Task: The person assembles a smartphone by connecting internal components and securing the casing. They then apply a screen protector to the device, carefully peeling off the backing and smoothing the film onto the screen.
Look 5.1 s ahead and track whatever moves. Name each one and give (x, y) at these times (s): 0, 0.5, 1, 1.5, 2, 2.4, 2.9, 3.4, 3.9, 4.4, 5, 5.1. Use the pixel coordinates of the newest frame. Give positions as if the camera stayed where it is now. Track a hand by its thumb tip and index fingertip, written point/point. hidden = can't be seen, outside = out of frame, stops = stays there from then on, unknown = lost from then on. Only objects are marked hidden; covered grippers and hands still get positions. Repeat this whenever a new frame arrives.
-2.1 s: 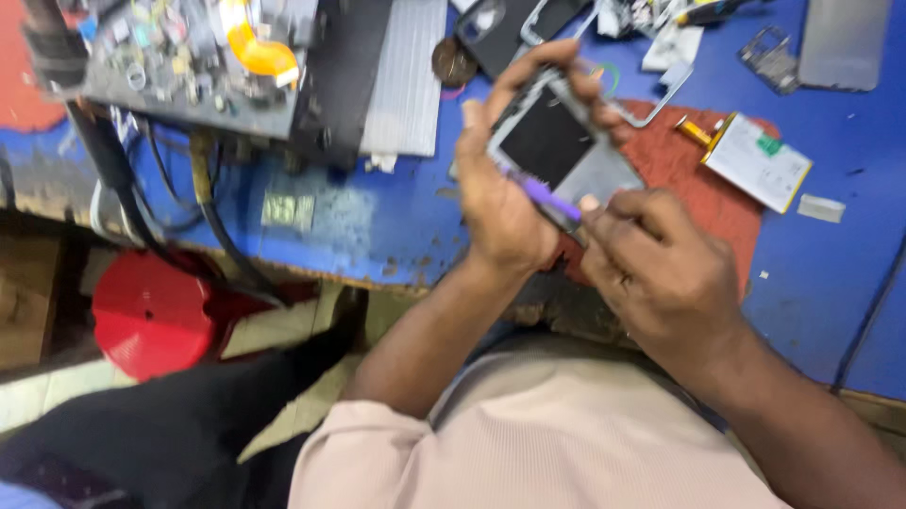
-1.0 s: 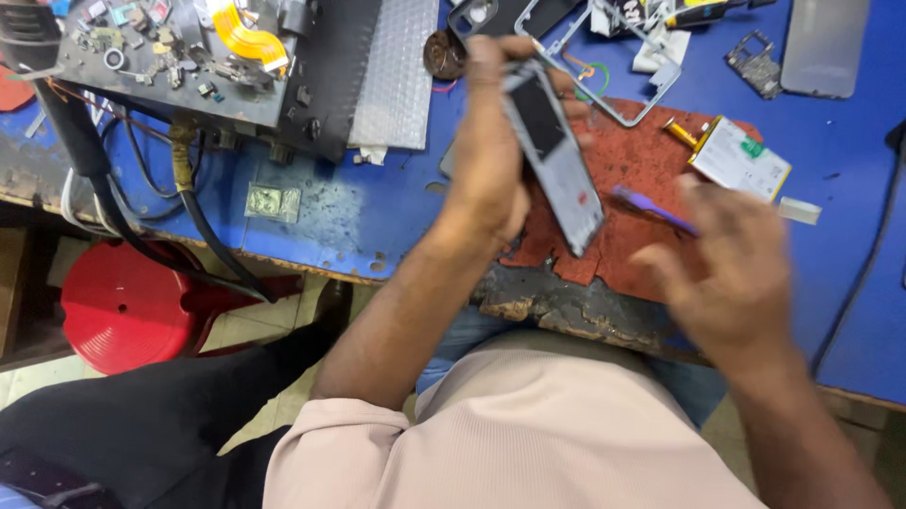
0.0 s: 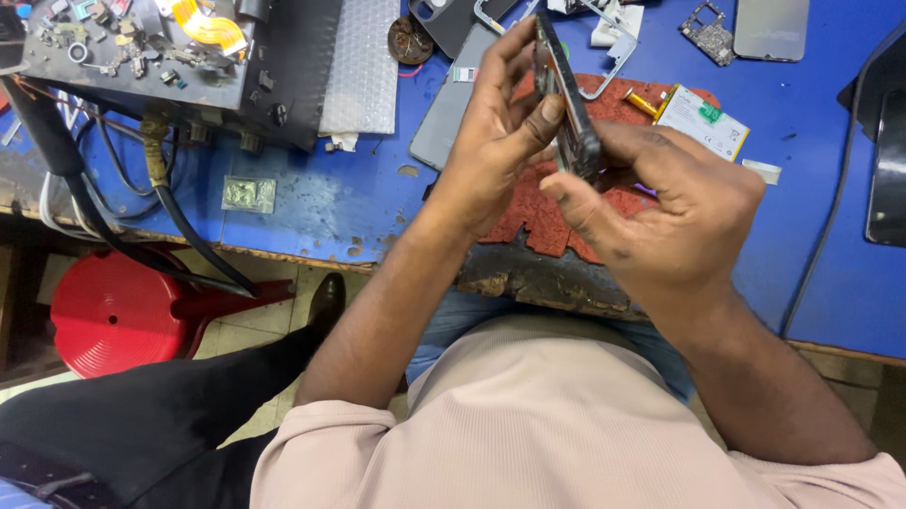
opened phone chassis: (568, 99) (569, 190) (587, 222) (590, 224) (579, 228) (583, 217) (579, 218) (562, 184) (577, 207) (602, 206) (596, 220) (599, 220)
left hand: (563, 105)/(530, 22) (567, 238)/(612, 123) (578, 254)/(632, 210) (576, 257)/(610, 204) (563, 255)/(615, 197) (564, 256)/(611, 204) (553, 259)/(608, 202) (563, 206)/(557, 87) (558, 188)/(620, 162) (593, 279)/(604, 190) (591, 303)/(605, 203) (591, 304)/(602, 206)
right hand: (547, 175)/(584, 133) (561, 212)/(616, 92) (554, 240)/(584, 178) (564, 248)/(582, 175) (553, 244)/(584, 183) (557, 236)/(588, 169) (551, 217)/(589, 172) (577, 207)/(600, 137) (595, 192)/(597, 181) (549, 237)/(589, 174) (546, 255)/(589, 188) (547, 256)/(588, 188)

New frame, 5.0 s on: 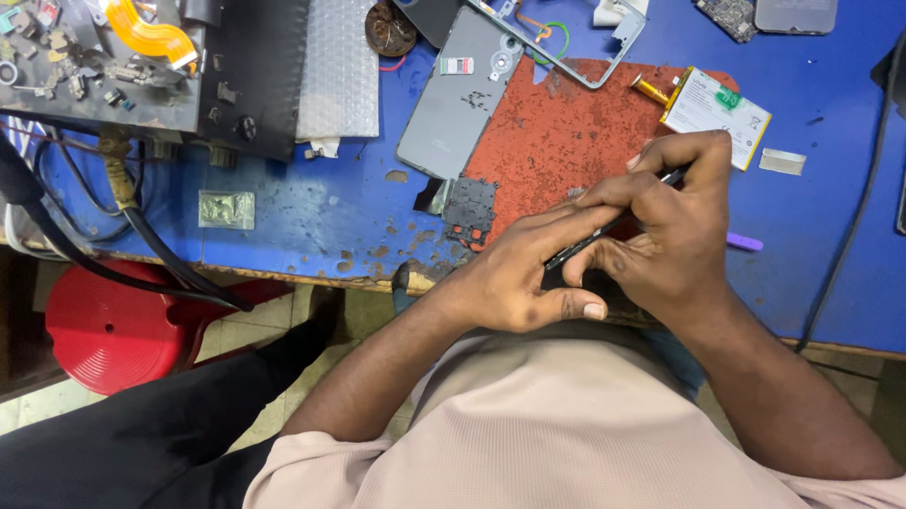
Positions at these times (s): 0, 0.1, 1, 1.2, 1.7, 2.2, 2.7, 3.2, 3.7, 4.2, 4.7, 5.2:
opened phone chassis: (606, 226) (609, 226) (607, 228) (608, 227) (598, 231) (594, 234) (590, 241) (602, 236) (593, 235) (594, 233) (598, 234) (602, 232)
right hand: (551, 266)/(598, 190) (552, 266)/(597, 190) (561, 267)/(595, 192) (562, 268)/(596, 192) (569, 252)/(597, 188) (564, 254)/(596, 187) (549, 273)/(588, 200) (547, 267)/(586, 202) (560, 263)/(585, 193) (557, 264)/(585, 193) (583, 228)/(615, 183) (591, 221)/(625, 180)

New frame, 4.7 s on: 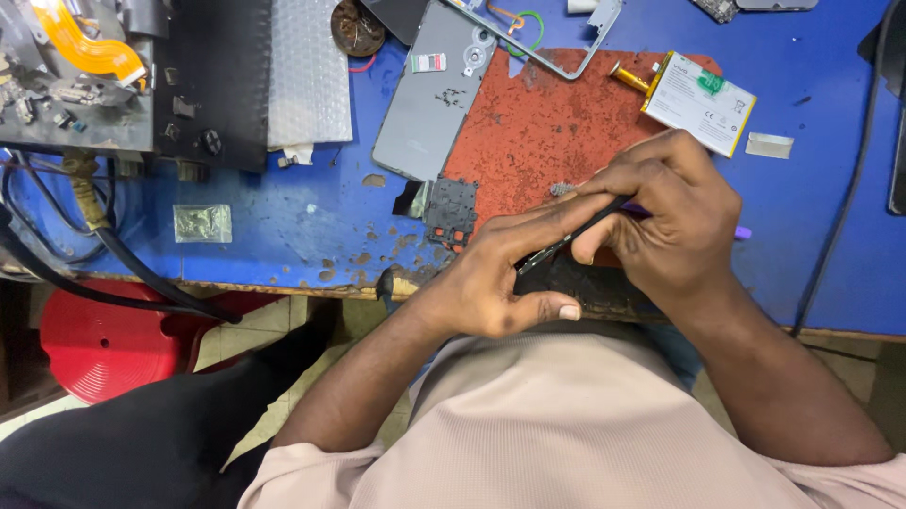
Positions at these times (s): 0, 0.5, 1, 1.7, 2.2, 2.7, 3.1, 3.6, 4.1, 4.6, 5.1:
opened phone chassis: (580, 229) (583, 227) (638, 135) (610, 79) (589, 68) (612, 87) (613, 78) (552, 115) (604, 194) (612, 219) (612, 223)
left hand: (581, 318)/(596, 200) (585, 313)/(608, 194) (573, 171)/(525, 2) (586, 72)/outside (513, 19)/outside (608, 115)/outside (611, 98)/outside (561, 147)/outside (595, 224)/(634, 156) (620, 270)/(655, 195) (624, 284)/(622, 227)
right hand: (565, 223)/(596, 175) (573, 216)/(605, 171) (664, 166)/(714, 144) (599, 205)/(657, 117) (607, 227)/(738, 62) (601, 183)/(643, 123) (596, 175)/(643, 109) (512, 264)/(545, 189) (566, 223)/(579, 134) (584, 221)/(616, 164) (602, 227)/(616, 166)

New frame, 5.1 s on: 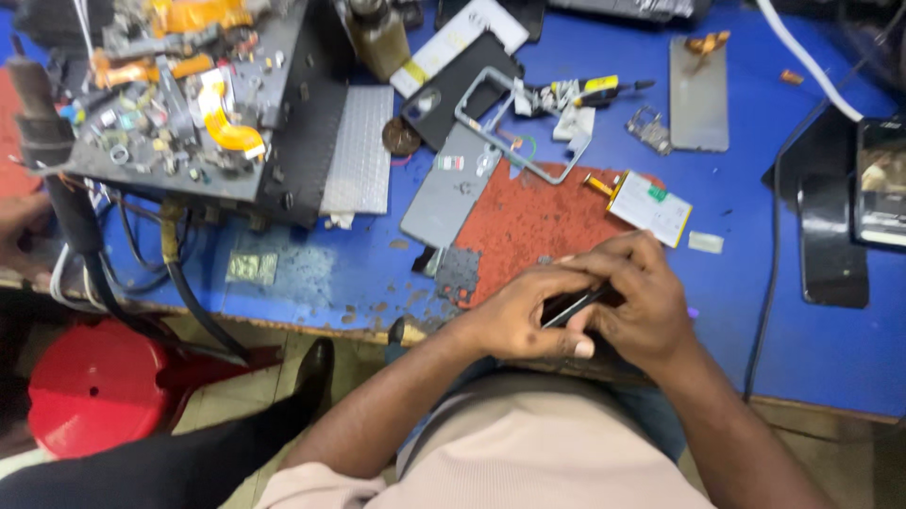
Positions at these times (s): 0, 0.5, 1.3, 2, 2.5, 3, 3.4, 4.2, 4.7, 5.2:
opened phone chassis: (575, 305) (573, 309) (570, 298) (565, 295) (554, 202) (577, 190) (577, 191) (537, 214) (572, 217) (573, 218)
left hand: (587, 354)/(585, 313) (589, 360)/(608, 291) (577, 342)/(598, 283) (559, 335)/(593, 291) (585, 198)/(558, 125) (569, 187)/(555, 123) (567, 184)/(549, 127) (529, 178)/(514, 107) (551, 183)/(553, 146) (551, 183)/(549, 145)
right hand: (568, 307)/(574, 261) (553, 319)/(577, 270) (560, 288)/(569, 256) (554, 292)/(562, 246) (541, 306)/(599, 203) (587, 258)/(609, 212) (585, 251)/(606, 205) (586, 300)/(629, 235) (574, 280)/(602, 245) (575, 276)/(602, 238)

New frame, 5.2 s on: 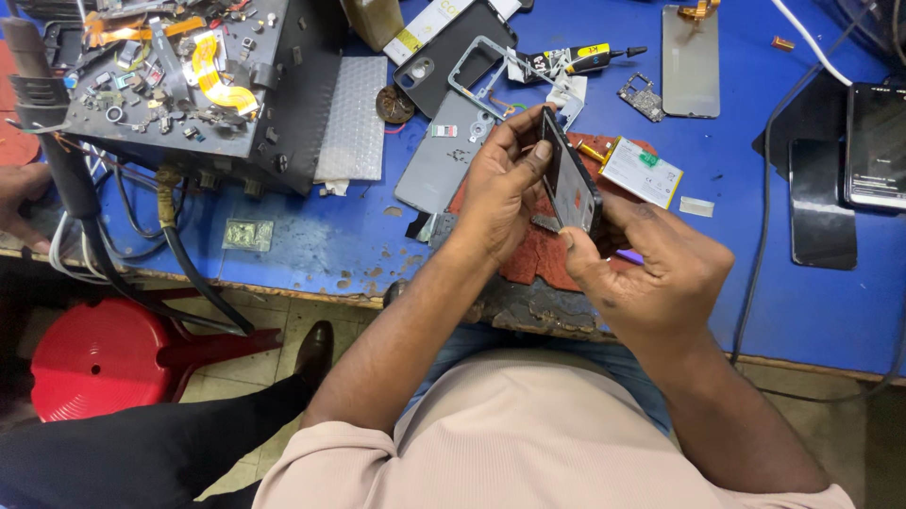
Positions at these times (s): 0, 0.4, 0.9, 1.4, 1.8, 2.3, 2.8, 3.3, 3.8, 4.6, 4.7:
opened phone chassis: (569, 177) (588, 193) (579, 251) (560, 273) (550, 278) (549, 284) (551, 283) (549, 286) (560, 285) (562, 244) (557, 245)
left hand: (547, 146)/(546, 109) (536, 182)/(519, 129) (533, 282)/(592, 229) (570, 299)/(590, 245) (573, 307)/(587, 250) (581, 317)/(584, 272) (581, 318)/(586, 263) (579, 316)/(584, 257) (572, 319)/(579, 244) (559, 300)/(572, 230) (550, 288)/(565, 234)
right hand: (571, 228)/(598, 188) (625, 209)/(641, 183) (595, 254)/(614, 198) (554, 269)/(573, 241) (551, 274)/(572, 244) (544, 277)/(568, 247) (553, 279)/(565, 239) (551, 270)/(569, 243) (562, 269)/(577, 239) (581, 231)/(606, 203) (584, 234)/(606, 214)

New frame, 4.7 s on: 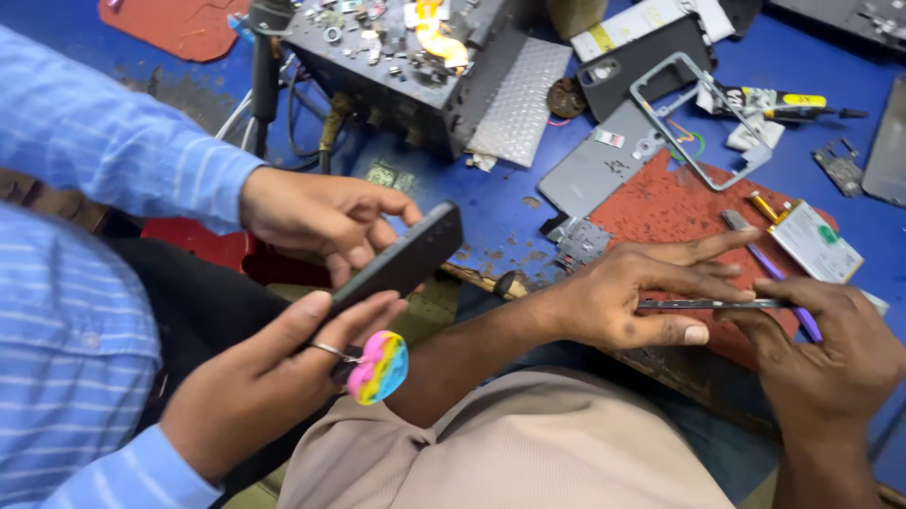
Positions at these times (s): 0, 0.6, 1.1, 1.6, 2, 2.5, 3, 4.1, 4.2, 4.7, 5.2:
opened phone chassis: (711, 304) (665, 243) (653, 248) (702, 209) (631, 186) stops
purple-handled brush: (776, 274) (776, 274) (776, 274) (776, 274) (776, 274) (781, 252) (854, 255) hidden hidden (854, 246) (854, 246)
white phone battery with flex cable: (815, 243) (815, 243) (815, 243) (815, 243) (815, 243) (815, 265) outside hidden hidden outside outside
black and yellow glue tube: (776, 105) (776, 105) (776, 105) (776, 105) (776, 105) (776, 105) (776, 105) (793, 201) (794, 209) (810, 287) (826, 331)
black smartphone with cracked screen: (389, 271) (389, 271) (389, 271) (389, 271) (389, 271) (389, 271) (389, 271) (389, 271) (389, 271) (568, 329) (676, 262)
left hand: (701, 342)/(739, 297) (641, 270)/(629, 154) (625, 272)/(626, 173) (599, 283)/(612, 230) (587, 266)/(599, 233) (377, 193)/(455, 156) (366, 215)/(430, 170) (426, 352)/(436, 337) (410, 306)/(428, 311) (533, 328)/(589, 263) (671, 264)/(685, 214)
right hand: (735, 304)/(773, 293) (683, 296)/(701, 293) (647, 323)/(686, 273) (686, 270)/(748, 218) (627, 250)/(659, 184) (787, 301)/(806, 249) outside unknown

